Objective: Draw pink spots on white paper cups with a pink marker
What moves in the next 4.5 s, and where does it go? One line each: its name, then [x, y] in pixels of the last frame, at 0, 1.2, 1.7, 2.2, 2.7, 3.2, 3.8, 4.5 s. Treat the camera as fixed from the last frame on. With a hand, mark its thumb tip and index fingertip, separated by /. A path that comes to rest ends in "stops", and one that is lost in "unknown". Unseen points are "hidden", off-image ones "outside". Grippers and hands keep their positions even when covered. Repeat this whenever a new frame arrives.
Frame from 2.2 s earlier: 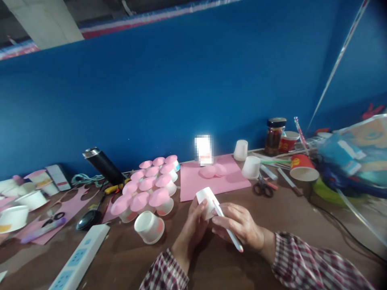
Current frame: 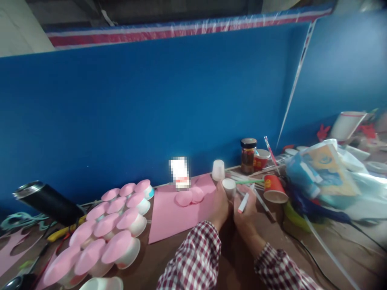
white marker with pink end: [244, 202] [224, 206] [225, 205] [224, 205] [220, 208] [218, 210] [218, 209] [232, 200]
stack of plain white paper cups: [229, 189] [215, 204] [214, 204] [215, 205] [211, 208] [211, 210] [210, 210] [222, 197]
white paper cup: hidden [203, 197] [201, 197] [201, 199] [199, 204] [198, 208] [196, 208] [190, 218]
left hand: [233, 191]/[227, 184] [213, 197]/[202, 191] [211, 196]/[201, 193] [213, 201]/[203, 195] [208, 205]/[198, 197] [209, 209]/[198, 201] [206, 208]/[196, 200] [196, 217]/[187, 209]
right hand: [238, 194]/[241, 186] [213, 210]/[217, 192] [213, 211]/[217, 194] [212, 211]/[216, 192] [211, 214]/[211, 194] [211, 218]/[209, 198] [212, 217]/[208, 198] [220, 204]/[228, 188]

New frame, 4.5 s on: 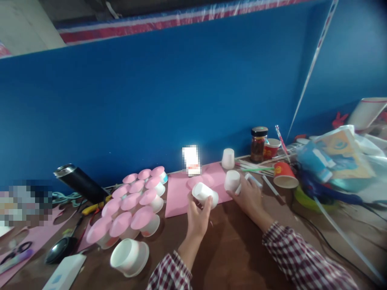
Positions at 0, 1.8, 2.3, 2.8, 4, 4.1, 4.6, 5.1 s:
white marker with pink end: [242, 184] hidden hidden hidden [183, 207] [183, 207] [181, 215] [200, 236]
nested white paper cups: [129, 257] [129, 257] [119, 261] [161, 191] [227, 156] stops
white paper cup: [205, 195] [213, 233] stops
right hand: [230, 188]/[238, 174] outside/[119, 250] [116, 279]/[119, 248] [166, 195]/[167, 172] [225, 154]/[226, 144] [225, 156]/[226, 147] [221, 169]/[218, 159] [197, 239]/[188, 238]

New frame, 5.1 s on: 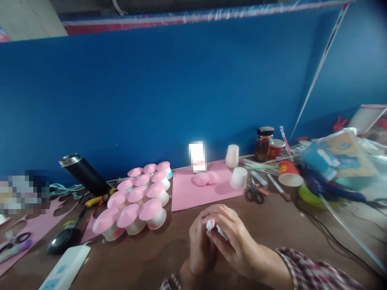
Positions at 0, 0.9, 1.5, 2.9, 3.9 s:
white marker with pink end: [213, 226] [228, 183] [223, 198] [235, 229] [241, 224]
white paper cup: [232, 213] [206, 206] [201, 206] [198, 207] [201, 206]
left hand: [217, 226]/[215, 221] [202, 205]/[205, 199] [198, 205]/[203, 202] [189, 201]/[201, 201] [197, 202]/[202, 201]
right hand: [212, 227]/[204, 226] [228, 196]/[222, 190] [219, 213]/[215, 203] [235, 235]/[220, 223] [229, 223]/[224, 215]

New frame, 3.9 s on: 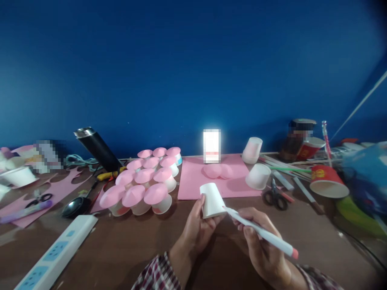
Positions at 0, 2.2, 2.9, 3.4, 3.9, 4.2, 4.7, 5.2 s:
white marker with pink end: [261, 232] [255, 223] [255, 225] [255, 227] [258, 225] [256, 224] [259, 221] [261, 216]
white paper cup: [212, 201] [219, 209] stops
left hand: [206, 195]/[212, 195] [212, 199]/[219, 202] [213, 199]/[222, 202] [213, 199]/[221, 203] [211, 199]/[217, 200] [212, 198]/[222, 203] [213, 209]/[209, 199] [207, 197]/[215, 198]
right hand: [245, 227]/[239, 217] [239, 220]/[233, 216] [238, 222]/[232, 219] [237, 223]/[232, 225] [240, 222]/[234, 219] [239, 220]/[233, 217] [241, 218]/[237, 216] [244, 214]/[240, 212]

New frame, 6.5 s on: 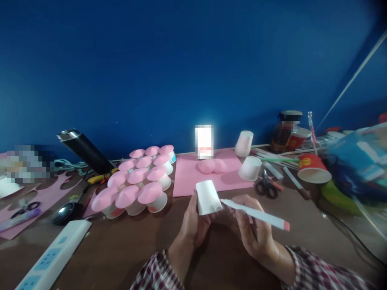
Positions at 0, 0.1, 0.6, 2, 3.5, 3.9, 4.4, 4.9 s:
white marker with pink end: [255, 213] [253, 216] [249, 217] [247, 217] hidden [248, 212] [243, 214] [241, 213]
left hand: [197, 188]/[213, 192] [195, 188]/[211, 192] [194, 188]/[205, 189] [194, 189]/[206, 188] [199, 186]/[207, 189] [199, 188]/[207, 191] [206, 196]/[203, 195] [203, 193]/[206, 191]

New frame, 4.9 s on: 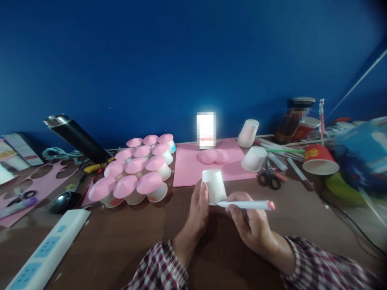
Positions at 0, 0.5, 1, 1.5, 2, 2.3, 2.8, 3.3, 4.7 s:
white marker with pink end: [246, 205] [248, 203] [250, 199] [251, 196] [251, 195] [255, 193] [251, 207] stops
right hand: [232, 204]/[227, 206] [234, 203]/[228, 204] [236, 200]/[231, 202] [238, 197]/[235, 200] [238, 196]/[235, 199] [244, 193]/[238, 196] [236, 203]/[229, 199] stops

